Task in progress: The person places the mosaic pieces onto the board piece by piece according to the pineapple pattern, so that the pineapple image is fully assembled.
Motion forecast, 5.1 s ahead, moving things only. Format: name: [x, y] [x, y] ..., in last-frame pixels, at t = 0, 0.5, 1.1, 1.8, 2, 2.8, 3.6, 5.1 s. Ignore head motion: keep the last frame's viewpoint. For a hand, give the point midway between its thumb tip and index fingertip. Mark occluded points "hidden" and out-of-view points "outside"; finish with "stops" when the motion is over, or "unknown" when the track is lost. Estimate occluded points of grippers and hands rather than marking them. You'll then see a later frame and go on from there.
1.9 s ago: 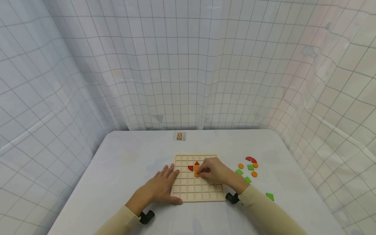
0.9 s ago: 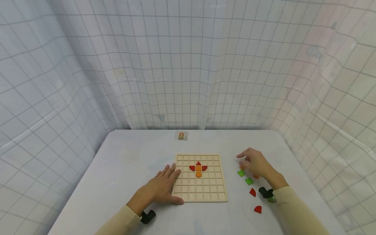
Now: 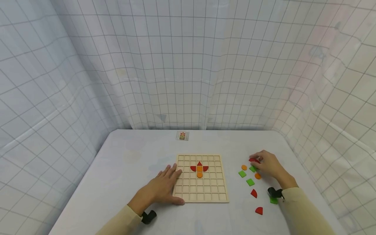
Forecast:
red quarter-circle piece: [252, 160] [252, 159] [252, 159] [237, 160] [232, 163] [213, 172] [207, 174] [206, 176]
right hand: [244, 161] [245, 161] [245, 161] [231, 161] [226, 163] [207, 171] [202, 174] [205, 174]

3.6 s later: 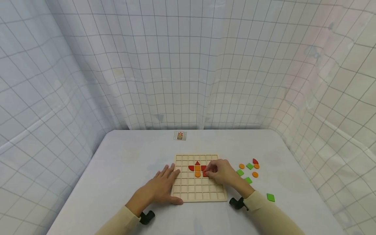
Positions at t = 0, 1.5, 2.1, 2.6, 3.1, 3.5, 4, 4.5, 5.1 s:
red quarter-circle piece: [255, 161] [255, 161] [255, 161] [255, 161] [255, 161] [255, 161] [254, 160] [254, 159] [249, 156]
right hand: [200, 173] [204, 173] [219, 165] [235, 160] [246, 160] [247, 161] [247, 161] [247, 160] [241, 157]

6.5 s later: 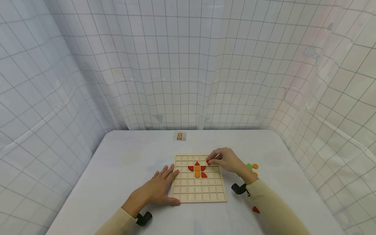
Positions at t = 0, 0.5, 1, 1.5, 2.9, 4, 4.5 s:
red quarter-circle piece: [208, 161] [197, 167] [190, 171] [190, 175] stops
right hand: [202, 161] [190, 165] [184, 171] [183, 174] [193, 170] [231, 171] [233, 174]

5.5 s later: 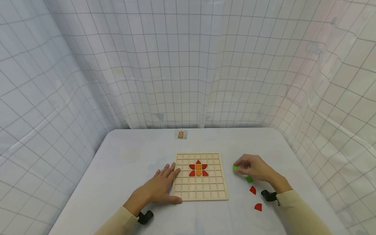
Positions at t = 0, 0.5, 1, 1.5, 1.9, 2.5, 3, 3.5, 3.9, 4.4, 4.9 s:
green square piece: [236, 168] [230, 169] [221, 171] [211, 175] [204, 180] [202, 180] stops
right hand: [230, 170] [222, 171] [215, 173] [204, 177] [199, 181] [196, 182] [194, 182] [194, 182] [194, 182] [202, 176] [218, 166]

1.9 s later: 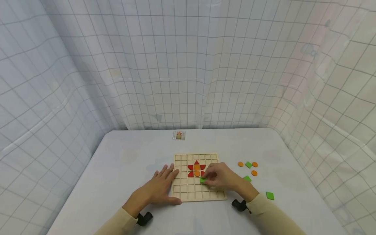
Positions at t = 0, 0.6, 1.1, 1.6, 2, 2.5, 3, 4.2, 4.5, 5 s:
right hand: [197, 182] [194, 183] [193, 183] [192, 183] [193, 183] [201, 176] [216, 166] [233, 166] stops

